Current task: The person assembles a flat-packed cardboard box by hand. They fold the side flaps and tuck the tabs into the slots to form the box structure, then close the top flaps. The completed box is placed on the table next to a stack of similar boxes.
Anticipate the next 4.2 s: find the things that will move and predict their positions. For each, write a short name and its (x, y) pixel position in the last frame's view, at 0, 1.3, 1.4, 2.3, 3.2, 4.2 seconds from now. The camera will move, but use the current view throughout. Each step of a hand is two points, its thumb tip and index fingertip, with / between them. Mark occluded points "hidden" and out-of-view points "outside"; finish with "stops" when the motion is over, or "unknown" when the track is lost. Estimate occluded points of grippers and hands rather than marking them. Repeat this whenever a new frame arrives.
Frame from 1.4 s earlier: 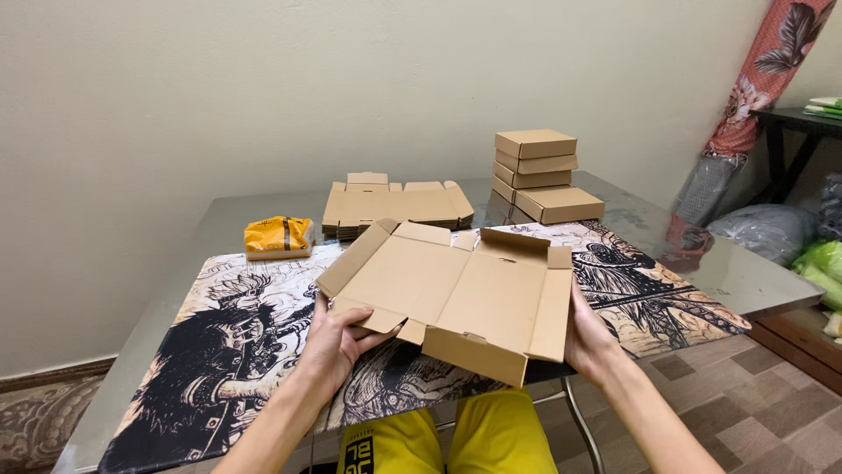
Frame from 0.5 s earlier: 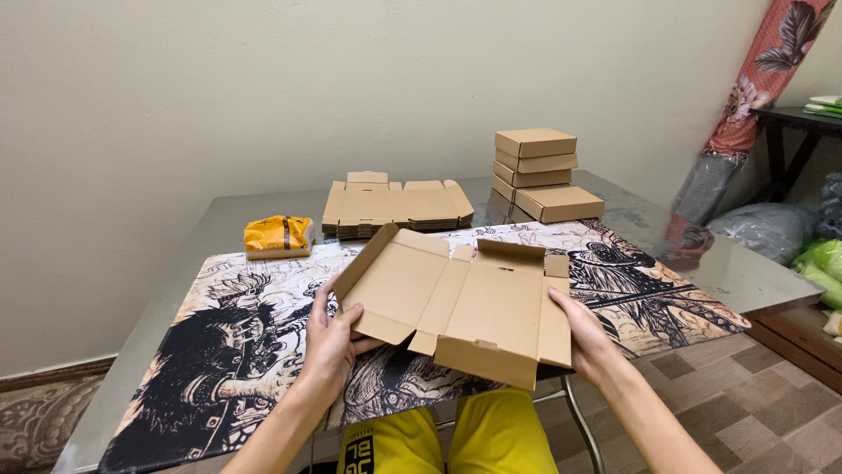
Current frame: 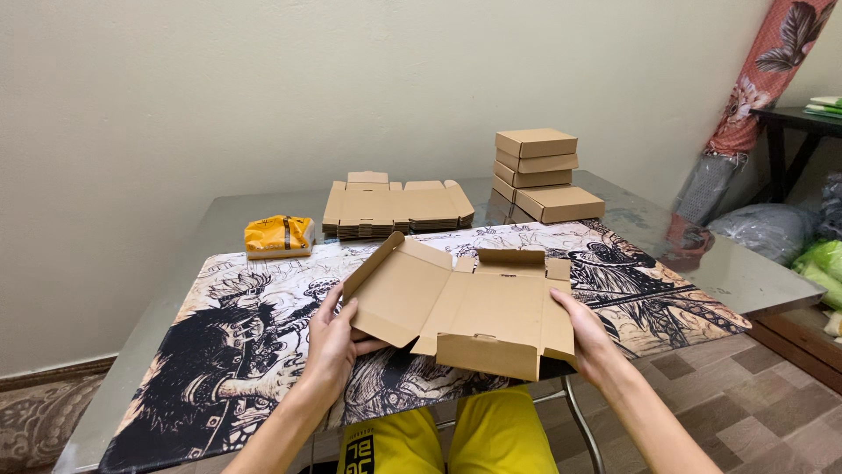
brown cardboard mailer box: (460, 305) (435, 308) (427, 303) (435, 305) (423, 293) (405, 285)
left hand: (357, 309)/(340, 288) (342, 322)/(330, 275) (338, 316)/(331, 269) (370, 352)/(377, 293) (390, 311)/(391, 298) (353, 310)/(360, 319)
right hand: (551, 297)/(539, 297) (435, 335)/(416, 313) (419, 332)/(399, 313) (409, 330)/(388, 313) (409, 319)/(399, 311) (481, 270)/(477, 269)

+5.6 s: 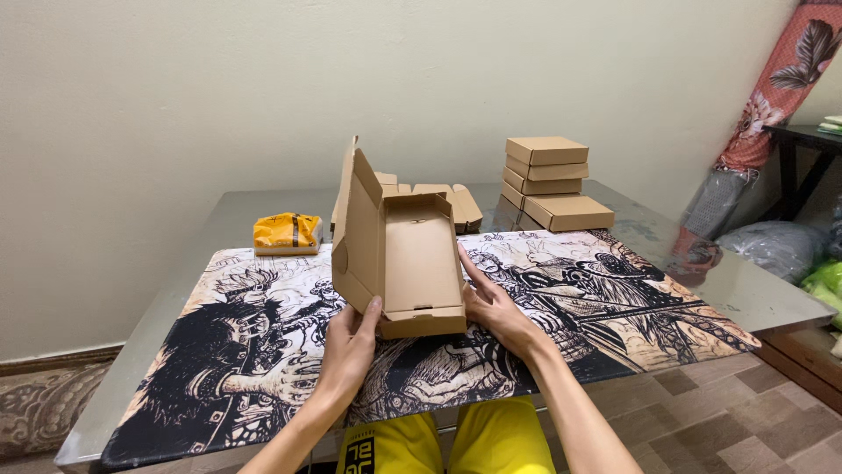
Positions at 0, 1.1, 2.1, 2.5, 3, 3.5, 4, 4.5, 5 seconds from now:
brown cardboard mailer box: (405, 257) (411, 250) (418, 237) (462, 219) (474, 222) (453, 227) (449, 233) (442, 237) (431, 235)
left hand: (378, 306)/(384, 328) (396, 314)/(398, 319) (402, 318)/(403, 300) (436, 292)/(420, 267) (457, 287)/(453, 278) (458, 295)/(440, 299) (453, 301)/(431, 304) (446, 289)/(425, 306) (446, 282)/(449, 290)
right hand: (465, 295)/(460, 253) (457, 296)/(468, 249) (467, 286)/(472, 249) (488, 283)/(506, 241) (492, 286)/(512, 247) (484, 298)/(493, 259) (475, 300)/(488, 257) (458, 302)/(474, 258) (449, 304)/(458, 272)

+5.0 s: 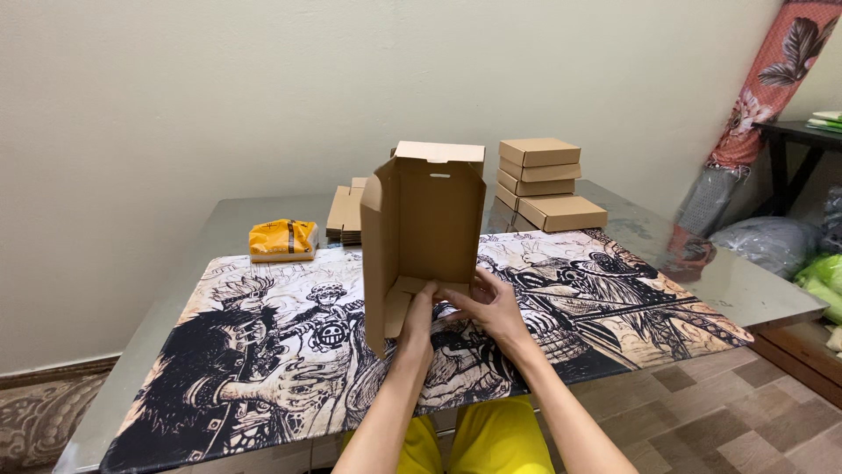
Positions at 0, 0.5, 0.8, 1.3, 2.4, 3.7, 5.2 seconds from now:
brown cardboard mailer box: (424, 237) (425, 238) (426, 232) (455, 216) (443, 224) (429, 228) (442, 262)
left hand: (439, 283)/(443, 291) (435, 285)/(435, 290) (440, 279)/(428, 282) (440, 281)/(420, 271) (408, 275)/(416, 282) (406, 270)/(409, 281) (383, 254)/(396, 264)
right hand: (441, 304)/(450, 273) (433, 314)/(440, 275) (436, 303)/(446, 277) (463, 279)/(464, 275) (463, 281)/(465, 277) (476, 270)/(465, 270) (505, 275)/(475, 284)

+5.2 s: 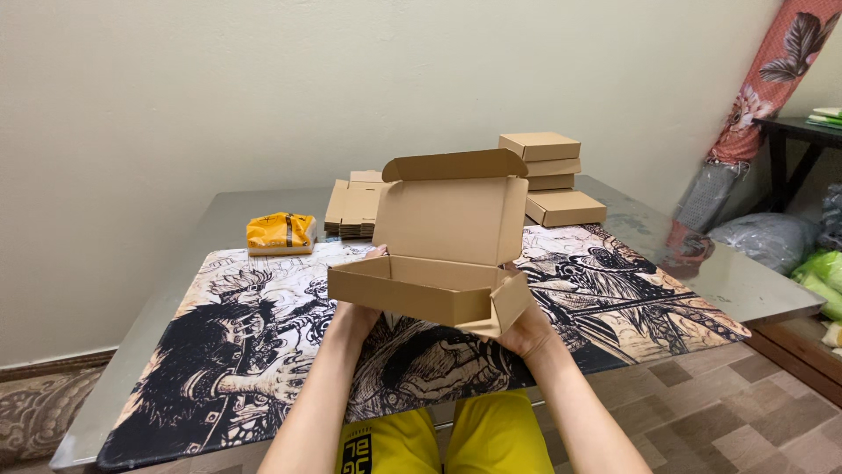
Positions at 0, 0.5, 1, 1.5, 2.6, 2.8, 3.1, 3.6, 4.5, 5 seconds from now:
brown cardboard mailer box: (441, 257) (440, 270) (457, 238) (454, 248) (474, 246) (484, 238) (484, 232) (479, 232) (483, 226) (486, 215)
left hand: (382, 248)/(394, 258) (362, 249)/(386, 259) (373, 245)/(398, 262) (417, 251)/(431, 269) (433, 313)/(437, 251) (444, 309)/(442, 257) (428, 263)/(423, 253) (430, 274)/(433, 247) (414, 290)/(451, 266) (450, 288)/(448, 282)
right hand: (504, 269)/(474, 278) (497, 288)/(482, 299) (498, 279)/(479, 256) (474, 274)/(490, 242) (485, 266)/(497, 252) (486, 270)/(502, 258) (482, 272)/(495, 252) (477, 279)/(491, 256) (504, 264)/(502, 265) (518, 250)/(499, 249)

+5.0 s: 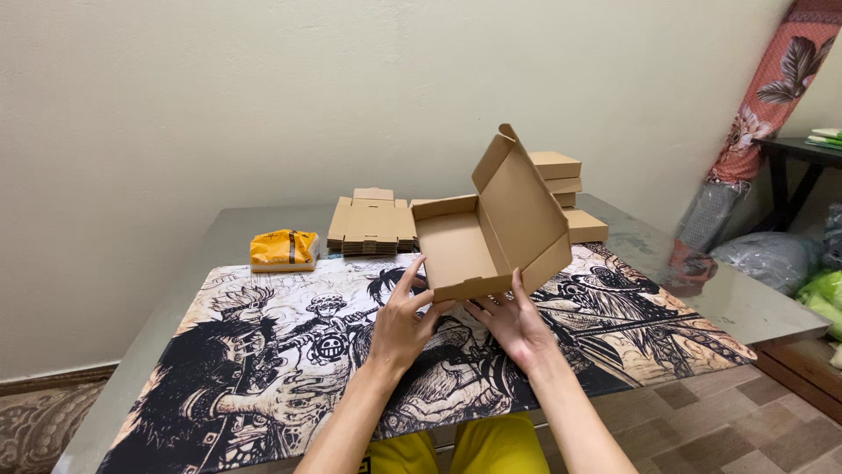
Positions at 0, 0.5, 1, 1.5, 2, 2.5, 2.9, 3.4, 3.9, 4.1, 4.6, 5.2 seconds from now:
brown cardboard mailer box: (487, 237) (471, 236) (457, 250) (475, 270) (483, 270) (482, 268) (482, 259) (501, 272) (491, 260) (470, 246) (454, 252) (448, 258)
left hand: (451, 309)/(449, 303) (464, 311)/(458, 301) (477, 332)/(458, 303) (480, 348)/(473, 318) (476, 344)/(473, 333) (471, 343)/(467, 336) (472, 339)/(466, 335) (474, 343)/(468, 334) (466, 340)/(463, 337) (465, 335)/(467, 329) (475, 332)/(470, 317) (483, 335)/(477, 322)
right hand: (519, 272)/(500, 270) (507, 277)/(505, 268) (501, 291)/(499, 281) (455, 275)/(461, 297) (457, 292)/(488, 310) (456, 292)/(478, 307) (473, 284)/(476, 306) (471, 293)/(478, 308) (470, 300)/(480, 313) (477, 287)/(486, 271) (481, 283)/(488, 274) (496, 285)/(490, 270)

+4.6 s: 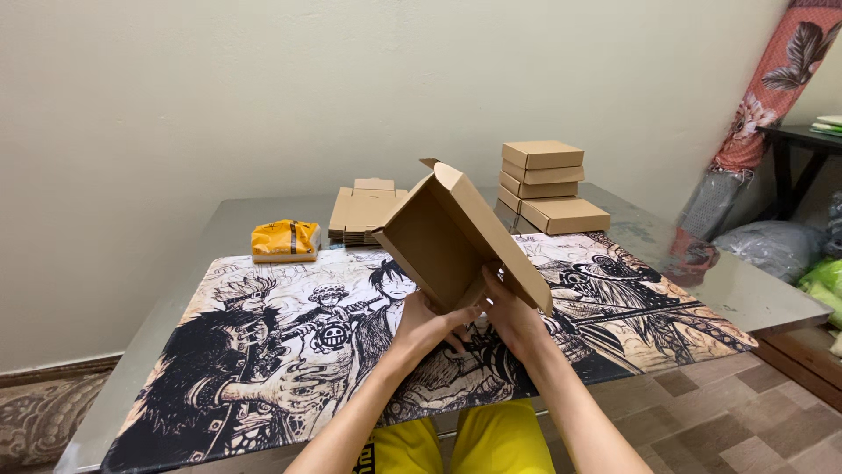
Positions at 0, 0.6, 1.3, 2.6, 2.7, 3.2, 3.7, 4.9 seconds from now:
brown cardboard mailer box: (457, 241) (451, 247) (450, 266) (446, 260) (446, 261) (455, 274) (457, 282) (456, 304)
left hand: (478, 320)/(473, 306) (486, 323)/(480, 311) (474, 318)/(462, 304) (387, 303)/(379, 285) (388, 303)/(385, 288) (407, 326)/(392, 296) (409, 330)/(385, 289) (409, 329)/(387, 278)
right hand: (484, 272)/(491, 263) (499, 274)/(493, 259) (506, 272)/(497, 268) (531, 304)/(521, 270) (523, 309)/(517, 273) (519, 317)/(516, 291) (510, 322)/(517, 283) (504, 329)/(507, 293)

